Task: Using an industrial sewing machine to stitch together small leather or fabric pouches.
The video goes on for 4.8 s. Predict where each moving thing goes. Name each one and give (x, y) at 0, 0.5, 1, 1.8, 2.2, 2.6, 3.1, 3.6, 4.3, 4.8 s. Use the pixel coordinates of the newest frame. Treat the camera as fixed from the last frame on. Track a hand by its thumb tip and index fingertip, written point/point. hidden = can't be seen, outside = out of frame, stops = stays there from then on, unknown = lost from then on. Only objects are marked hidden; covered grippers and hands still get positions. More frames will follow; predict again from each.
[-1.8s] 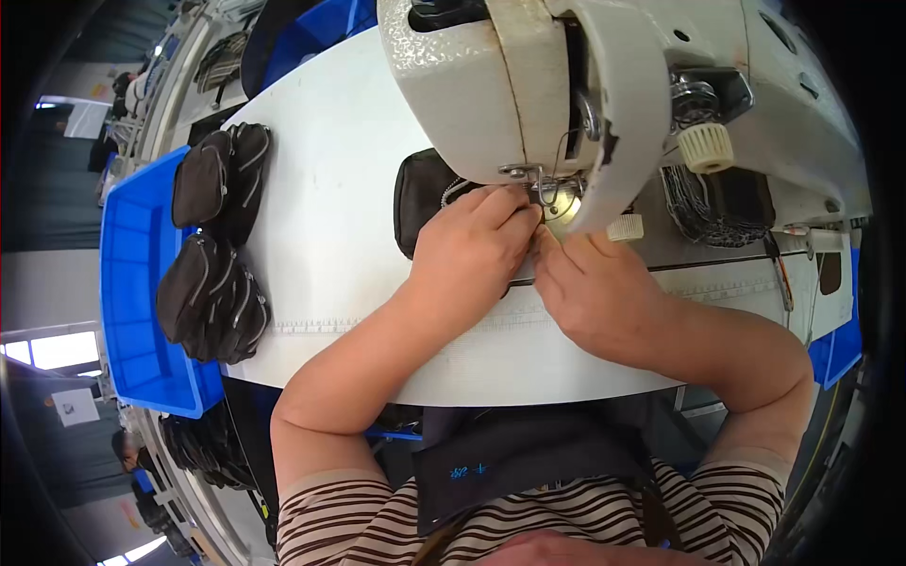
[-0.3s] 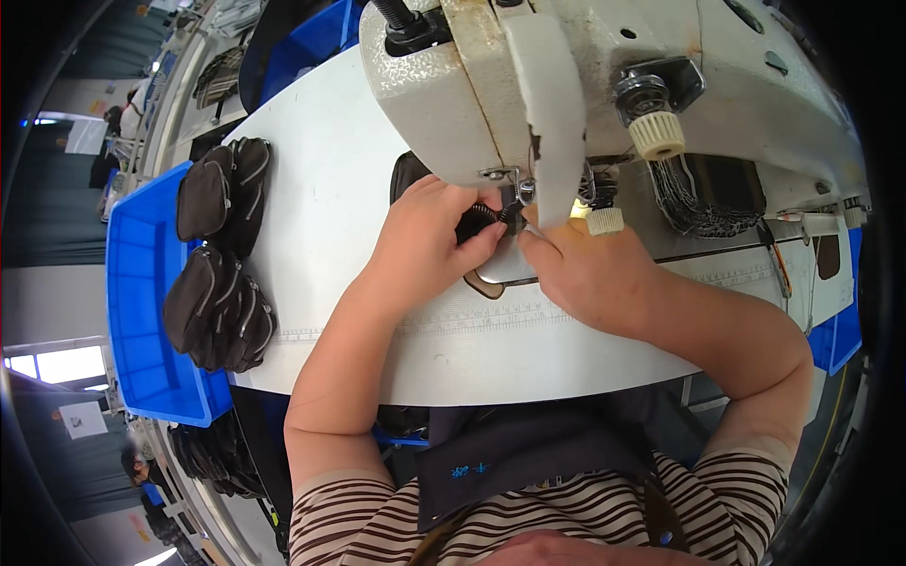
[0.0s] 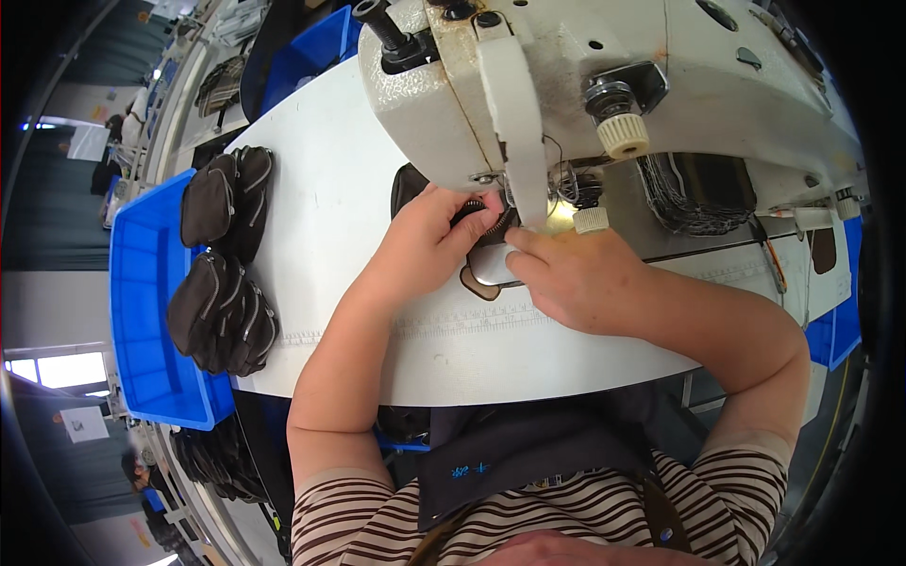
dark zip pouch with plaid panel: (442, 212) (417, 215) (418, 215) (417, 213) (421, 207) (422, 209) (420, 212) (422, 212) (433, 231) (428, 235)
left hand: (488, 225)/(489, 216) (495, 238)/(511, 215) (496, 240)/(507, 227) (500, 244)/(518, 218) (497, 242)/(505, 217) (503, 234)/(506, 214) (505, 244)/(511, 213) (507, 226)/(508, 207) (494, 218)/(494, 208) (500, 201)/(488, 199)
right hand: (538, 283)/(531, 265) (537, 284)/(531, 269) (546, 285)/(533, 263) (542, 289)/(535, 269) (543, 272)/(534, 254) (544, 271)/(534, 252) (546, 268)/(542, 258) (550, 267)/(543, 251) (546, 269)/(544, 262) (542, 278)/(540, 267)

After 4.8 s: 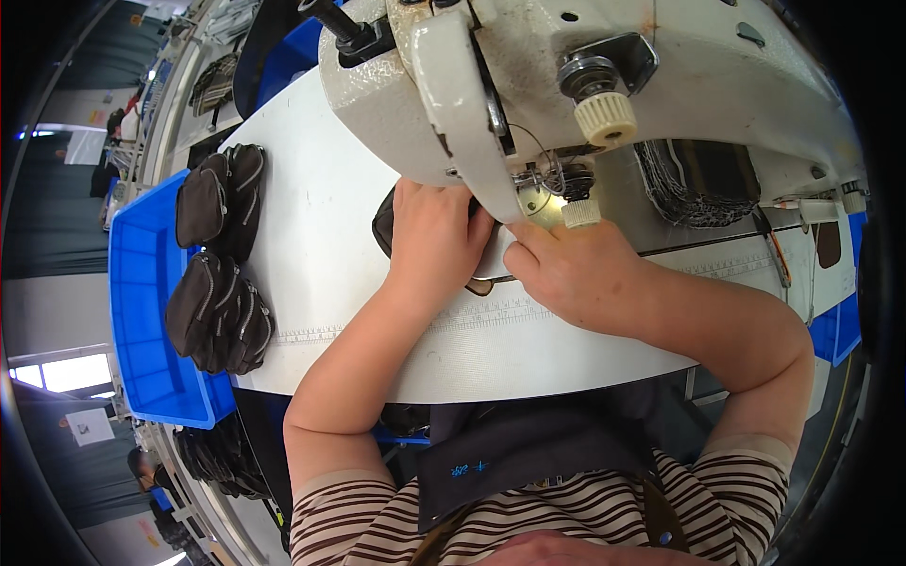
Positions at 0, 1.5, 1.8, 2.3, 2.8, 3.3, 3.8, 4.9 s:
dark zip pouch with plaid panel: (419, 229) (410, 211) (409, 210) (416, 215) (428, 215) (435, 217) (437, 217) (462, 224)
left hand: (493, 193)/(480, 190) (478, 236)/(502, 208) (483, 235)/(506, 209) (492, 236)/(516, 207) (493, 246)/(511, 209) (501, 247)/(515, 212) (507, 239)/(515, 203) (491, 303)/(504, 267)
right hand: (538, 271)/(535, 260) (538, 275)/(544, 268) (544, 266)/(542, 255) (567, 242)/(531, 200) (562, 233)/(544, 215) (564, 230)/(532, 204) (562, 265)/(535, 231) (556, 261)/(544, 242)

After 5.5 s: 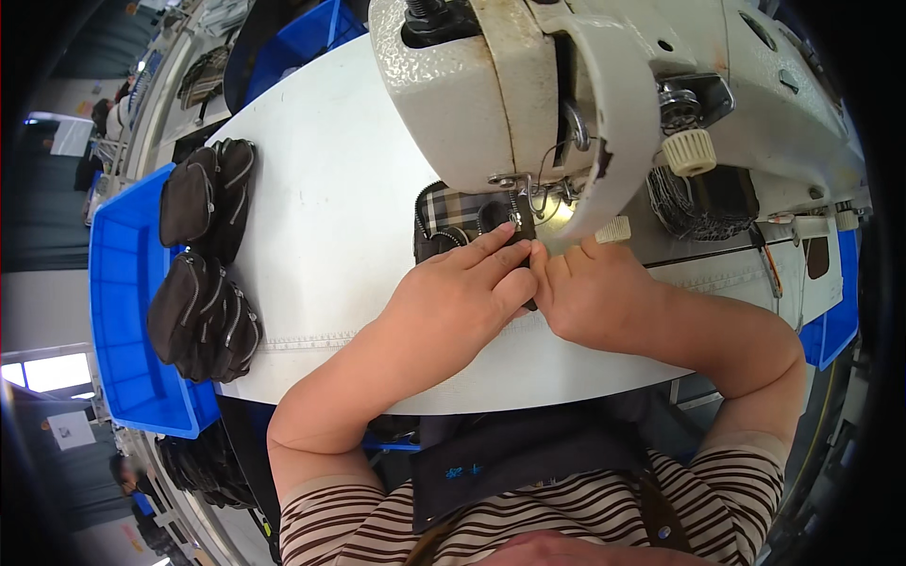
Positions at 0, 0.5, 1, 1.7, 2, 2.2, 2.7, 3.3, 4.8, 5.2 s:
dark zip pouch with plaid panel: (470, 229) (461, 213) (457, 202) (460, 207) (119, 324) (98, 429) (147, 428) hidden hidden hidden
dark zip pouch shell: (177, 303) (177, 303) (177, 303) (177, 303) (177, 303) (177, 303) (177, 303) (192, 293) (405, 414) (450, 447)
plaid fabric panel: (715, 194) (715, 194) (715, 194) (715, 194) (715, 194) (715, 194) (715, 194) (684, 156) (450, 293) (450, 293)
left hand: (513, 309)/(522, 277) (507, 273)/(510, 251) (510, 261)/(513, 232) (441, 210)/(440, 192) (93, 355)/(92, 346) (93, 440)/(89, 438) (146, 420)/(148, 424) (199, 267)/(185, 261) (412, 375)/(388, 335) (427, 366)/(433, 380)
right hand: (563, 279)/(543, 250) (560, 263)/(538, 232) (560, 259)/(538, 228) (547, 234)/(533, 206) (550, 218)/(537, 198) (543, 218)/(531, 199) (598, 211)/(593, 192) (679, 151)/(686, 148) (409, 377)/(419, 352) (444, 403)/(461, 400)

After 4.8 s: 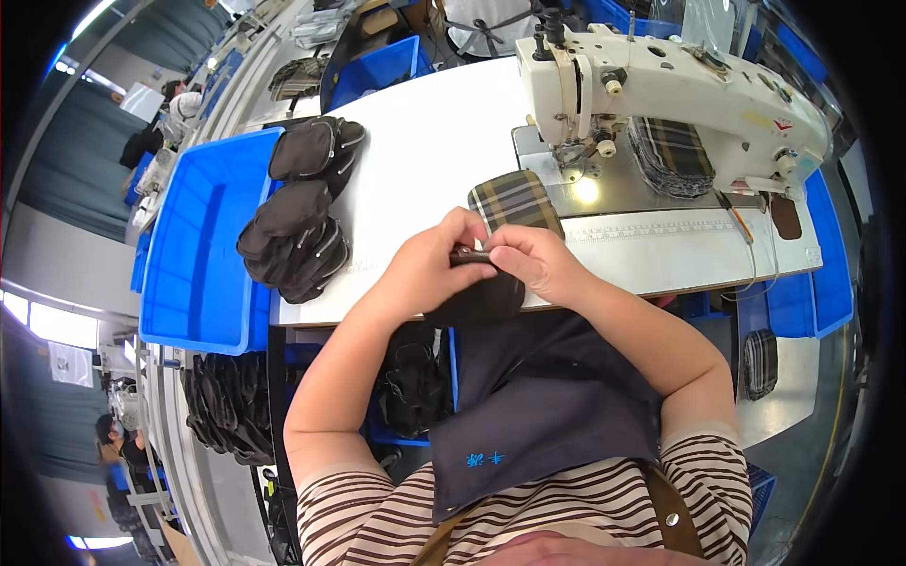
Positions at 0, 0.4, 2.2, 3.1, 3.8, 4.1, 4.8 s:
dark zip pouch shell: (478, 290) (511, 320) (503, 296) (517, 236) (519, 244) stops
plaid fabric panel: (514, 207) (514, 207) (517, 210) (560, 189) (563, 198) stops
left hand: (483, 271)/(470, 237) (497, 257)/(495, 282) (515, 247)/(511, 252) (541, 191)/(538, 197) (544, 200)/(542, 193) stops
right hand: (486, 259)/(488, 257) (510, 277)/(519, 286) (548, 233)/(544, 211) (563, 241)/(552, 230) (575, 258)/(559, 238) stops

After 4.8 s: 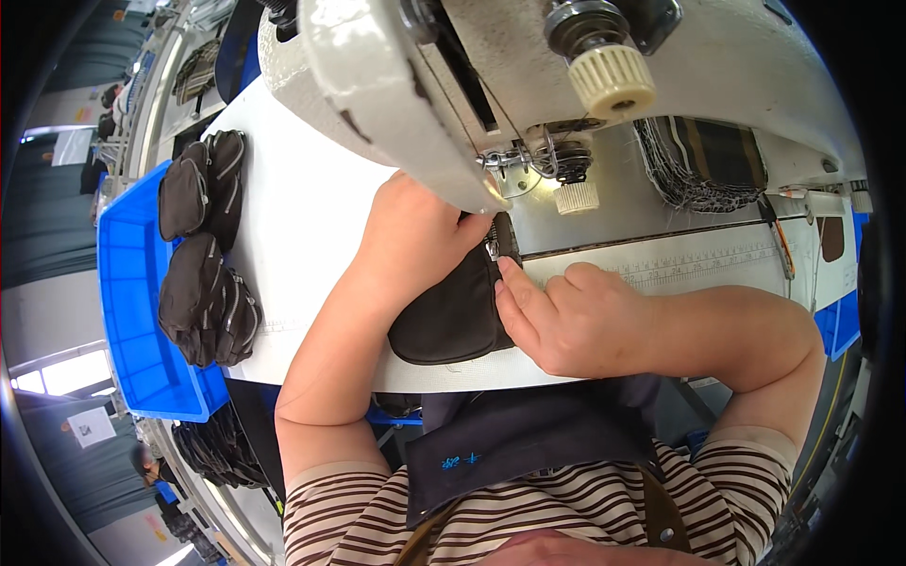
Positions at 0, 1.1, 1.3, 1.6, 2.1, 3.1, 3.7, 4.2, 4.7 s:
dark zip pouch shell: (449, 300) (451, 302) (453, 302) (456, 301) (450, 240) (431, 187) (427, 184) (420, 169) (439, 161)
left hand: (486, 208)/(483, 187) (484, 209)/(481, 183) (482, 208)/(479, 180) (482, 202)/(478, 178) (480, 150)/(478, 122) (484, 240)/(496, 201) (494, 238)/(502, 195) (484, 225)/(495, 181) (480, 199)/(475, 176)
right hand: (534, 313)/(517, 287) (539, 315)/(525, 293) (540, 316)/(527, 295) (543, 313)/(533, 291) (544, 250)/(524, 228) (525, 244)/(532, 223) (533, 253)/(540, 236) (533, 235)/(520, 208) (520, 194)/(533, 181)

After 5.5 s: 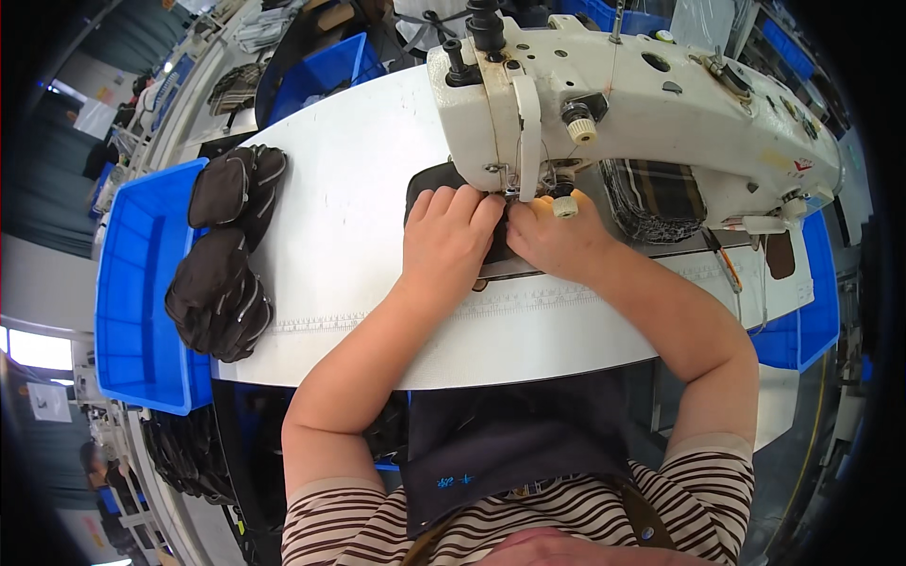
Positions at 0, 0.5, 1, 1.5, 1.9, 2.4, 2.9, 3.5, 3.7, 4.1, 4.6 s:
dark zip pouch shell: (456, 198) (450, 196) (454, 206) (453, 206) (449, 215) (448, 211) (446, 200) stops
left hand: (485, 226)/(496, 199) (493, 227)/(503, 207) (496, 232)/(507, 210) (491, 248)/(500, 232) (490, 257)/(506, 238) (494, 254)/(507, 238) (487, 234)/(497, 218) (484, 227)/(493, 214) (485, 229)/(492, 217) (483, 223)/(490, 210) (485, 224)/(493, 210)
right hand: (521, 227)/(525, 225) (523, 230)/(527, 227) (526, 235)/(531, 234) (534, 272)/(530, 265) (537, 289)/(511, 268) (534, 286)/(521, 270) (534, 266)/(509, 238) (532, 264)/(508, 235) (532, 269)/(509, 238) (533, 263)/(508, 231) (538, 259)/(514, 236)

